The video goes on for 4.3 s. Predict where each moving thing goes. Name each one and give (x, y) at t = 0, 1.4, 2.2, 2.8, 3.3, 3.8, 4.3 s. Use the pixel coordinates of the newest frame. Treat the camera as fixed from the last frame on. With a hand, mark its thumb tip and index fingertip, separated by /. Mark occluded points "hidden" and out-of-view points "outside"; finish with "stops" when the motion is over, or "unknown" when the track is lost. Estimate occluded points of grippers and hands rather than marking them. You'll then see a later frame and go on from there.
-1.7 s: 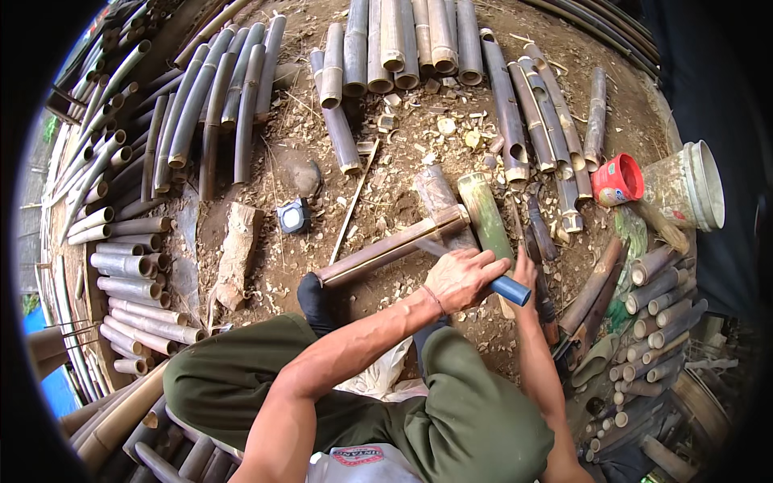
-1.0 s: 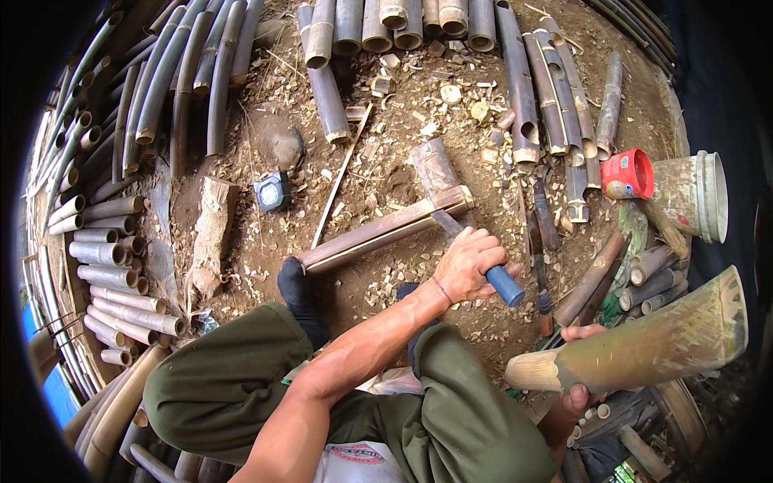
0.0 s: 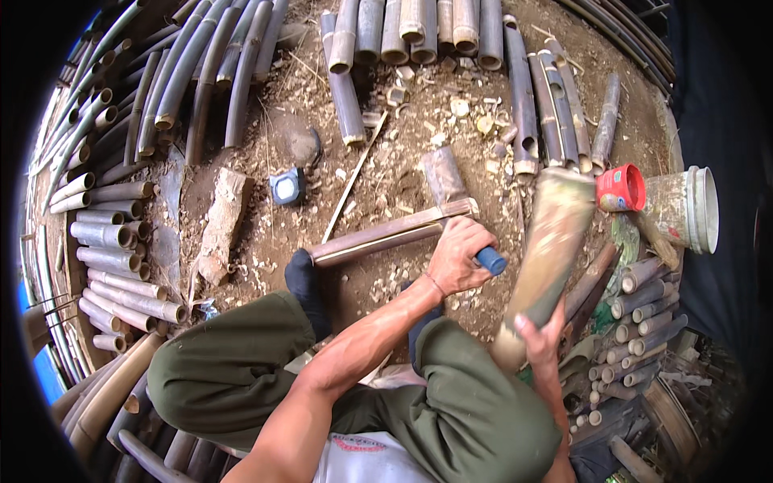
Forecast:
green wooden club mallet: (546, 266) (586, 175) (549, 142) (526, 196) (487, 247) (543, 246) (486, 255)
blue-handled chisel knife: (477, 248) (433, 154) (471, 180) (473, 189) (385, 224) (405, 220) (387, 230)
left hand: (497, 259)/(492, 247) (466, 149)/(451, 148) (496, 180)/(480, 178) (505, 201)/(497, 193) (412, 205)/(407, 221) (434, 196)/(430, 210) (412, 214)/(407, 227)
right hand: (521, 318)/(549, 271) (565, 248)/(587, 201) (559, 243)/(597, 148) (536, 252)/(556, 174) (472, 283)/(506, 237) (527, 275)/(555, 241) (479, 297)/(514, 252)

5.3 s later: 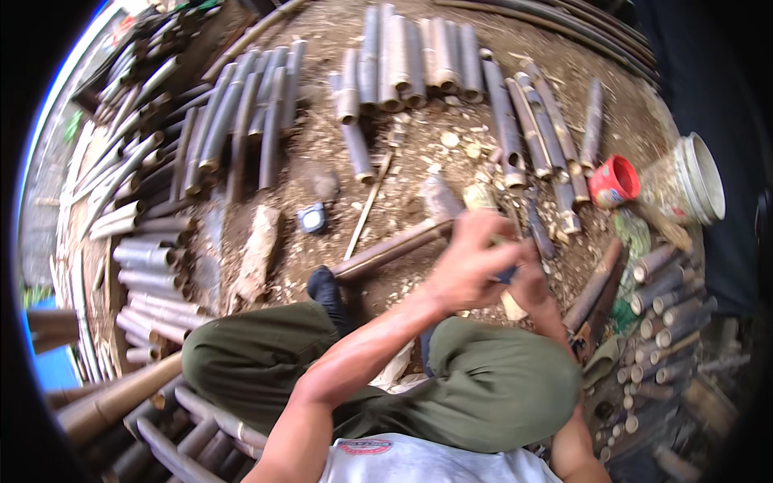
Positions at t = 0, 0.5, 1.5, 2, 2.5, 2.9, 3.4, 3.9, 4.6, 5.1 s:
brown bamboo tube with a lengthwise slit: (394, 248) (394, 250) (418, 303) (417, 302) (421, 302) (420, 301) (418, 300) (412, 298) (421, 303) (419, 298)
blue-handled chisel knife: (502, 268) (623, 287) (462, 391) (465, 388) (449, 339) (424, 281) (427, 282) (422, 263) (454, 374) (437, 343)
left hand: (507, 279)/(514, 259) (381, 270)/(366, 238) (411, 319)/(444, 329) (409, 320)/(444, 331) (410, 320)/(445, 328) (410, 317)/(441, 321) (412, 318)/(442, 325) (407, 318)/(443, 321) (411, 322)/(450, 331) (410, 318)/(445, 328)
right hand: (497, 271)/(497, 243) (623, 322)/(629, 294) (471, 425)/(475, 403) (472, 417)/(477, 397) (457, 362)/(461, 345) (433, 299)/(436, 287) (432, 298)/(436, 286) (426, 286)/(435, 273) (464, 404)/(459, 377) (445, 367)/(443, 342)

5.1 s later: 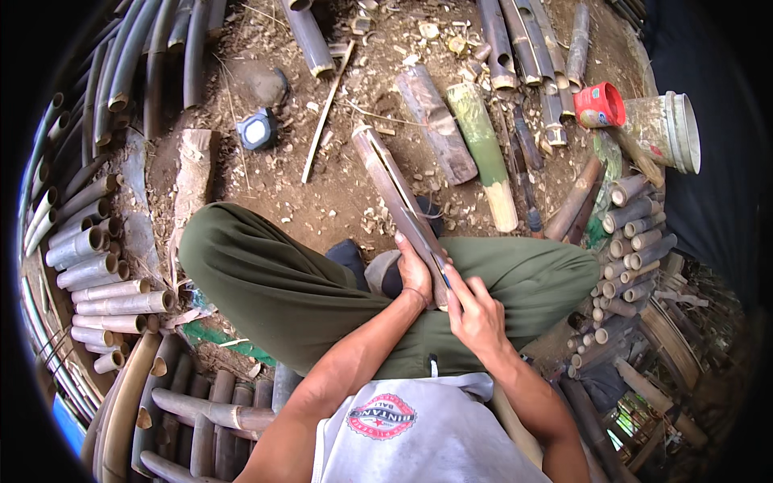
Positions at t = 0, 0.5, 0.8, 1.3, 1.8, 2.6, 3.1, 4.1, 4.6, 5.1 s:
blue-handled chisel knife: (440, 268) (416, 214) (409, 198) (460, 254) (461, 289) (457, 285) (425, 244) (405, 174) (399, 196) (394, 163)
left hand: (391, 236)/(430, 243) (396, 236)/(427, 240) (397, 236)/(425, 242) (391, 236)/(436, 240) (389, 236)/(433, 242) (387, 236)/(431, 244) (385, 231)/(424, 237) (385, 232)/(415, 228) (379, 229)/(409, 227) (382, 227)/(418, 229)
right hand: (451, 295)/(448, 268) (428, 234)/(422, 207) (419, 218)/(413, 191) (478, 290)/(477, 257) (481, 327)/(474, 296) (475, 318)/(469, 291) (436, 272)/(434, 245) (410, 193)/(406, 172) (407, 207)/(404, 185) (403, 175)/(399, 157)

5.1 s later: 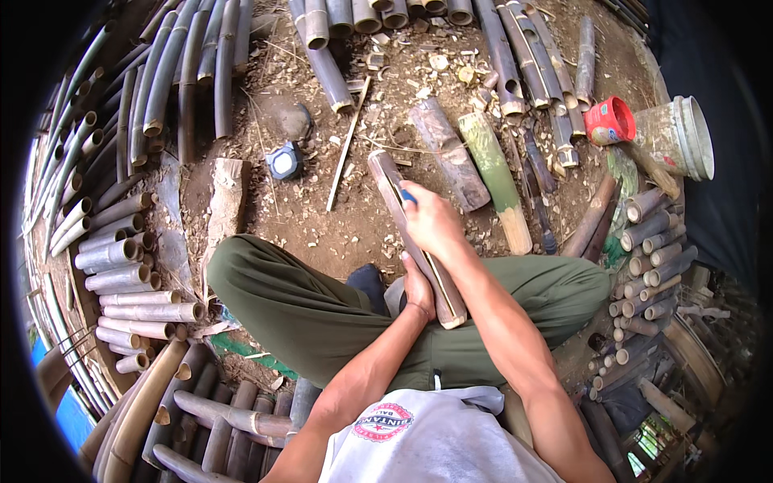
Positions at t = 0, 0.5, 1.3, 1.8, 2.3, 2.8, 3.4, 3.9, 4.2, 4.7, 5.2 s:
brown bamboo tube with a lengthwise slit: (417, 239) (409, 172) (416, 237) (415, 237) (412, 237) (412, 239) (414, 243) (413, 240) stops
blue-handled chisel knife: (405, 193) (389, 95) (450, 279) (416, 209) (433, 272) (409, 209) (455, 288) (448, 284) (452, 289) (432, 258) (433, 249)
left hand: (398, 252)/(433, 254) (395, 229)/(365, 214) (416, 249)/(433, 263) (414, 252)/(430, 259) (408, 252)/(431, 262) (409, 253)/(431, 258) (399, 257)/(439, 264) (399, 255)/(438, 266) (401, 254)/(438, 266) (402, 254)/(437, 264) (407, 250)/(436, 261)
right hand: (413, 204)/(410, 187) (398, 218)/(395, 160) (464, 314)/(464, 288) (429, 232)/(430, 211) (450, 293)/(449, 272) (418, 223)/(419, 210) (470, 313)/(467, 287) (464, 310)/(459, 287) (466, 311)/(461, 288) (442, 274)/(438, 253) (445, 265)/(443, 243)

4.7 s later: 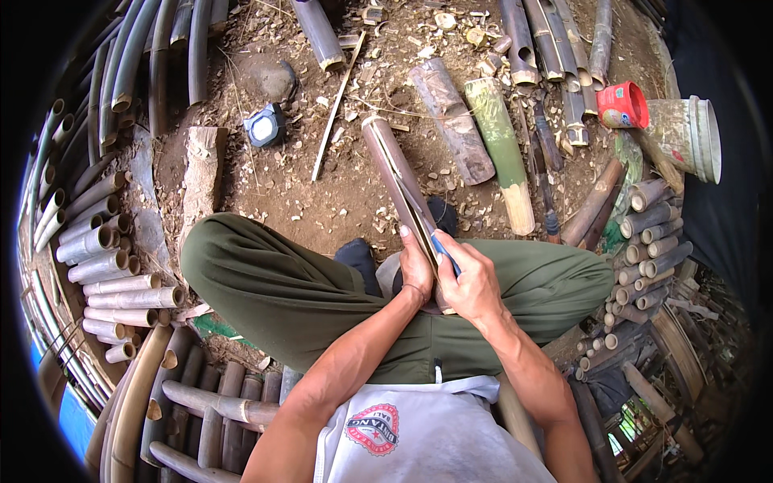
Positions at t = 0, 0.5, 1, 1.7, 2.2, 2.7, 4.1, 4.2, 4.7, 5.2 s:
brown bamboo tube with a lengthwise slit: (411, 211) (416, 209) (416, 210) (417, 208) (412, 216) (405, 212) (400, 209) (399, 209) (405, 144) (385, 149)
blue-handled chisel knife: (434, 239) (436, 229) (432, 209) (410, 156) (464, 223) (441, 241) (411, 192) (434, 241) (467, 242) (499, 243)
left hand: (398, 228)/(435, 238) (403, 224)/(434, 235) (402, 224)/(431, 234) (401, 214)/(426, 225) (413, 227)/(437, 230) (411, 228)/(428, 235) (398, 217)/(421, 218) (392, 213)/(420, 217) (408, 189)/(374, 148) (369, 179)/(362, 139)
right hand: (445, 257)/(441, 234) (449, 248)/(447, 223) (444, 229)/(442, 207) (419, 176)/(417, 163) (474, 274)/(484, 233) (454, 274)/(456, 246) (426, 209)/(425, 198) (460, 258)/(458, 241) (584, 267)/(586, 255) (490, 270)/(496, 260)

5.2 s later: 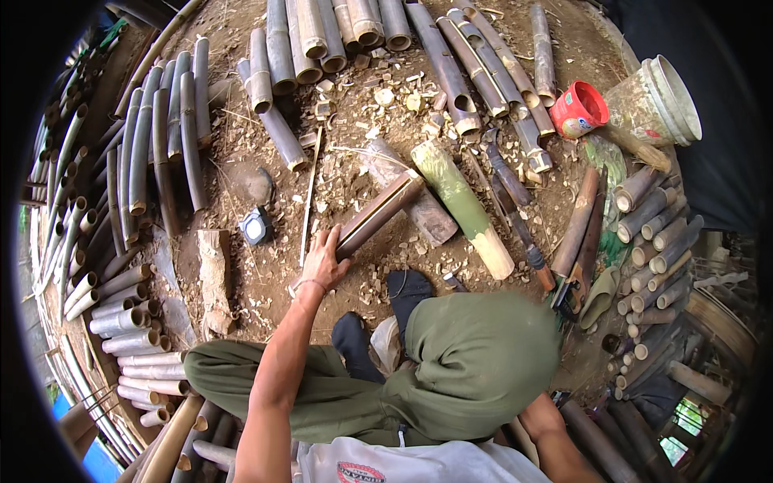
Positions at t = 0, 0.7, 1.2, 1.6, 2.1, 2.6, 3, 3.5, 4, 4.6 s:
thin bamboo strip: (309, 196) (285, 170) (323, 162) (370, 184) (363, 196) (358, 209) (349, 122) (391, 123) (422, 139) (415, 137)
machete with a dark handle: (513, 219) (521, 229) (506, 272) (481, 264) (500, 262) (465, 263) (515, 222) (522, 201) (532, 74) (511, 89)
left hand: (351, 259)/(339, 225) (297, 179)/(293, 173) (355, 168)/(343, 161) (404, 188)/(393, 186) (396, 196)/(387, 196) (388, 198)/(379, 198) (393, 153)/(387, 146) (414, 159)/(412, 153) (425, 164)/(423, 161) (423, 165)/(421, 165)
right hand: (490, 320)/(496, 308) (532, 259)/(538, 251) (494, 321)/(501, 310) (480, 310)/(488, 305) (473, 305)/(483, 297) (474, 298)/(482, 297) (505, 277)/(504, 277) (518, 266)/(518, 257) (586, 205)/(578, 148) (565, 221)/(560, 172)

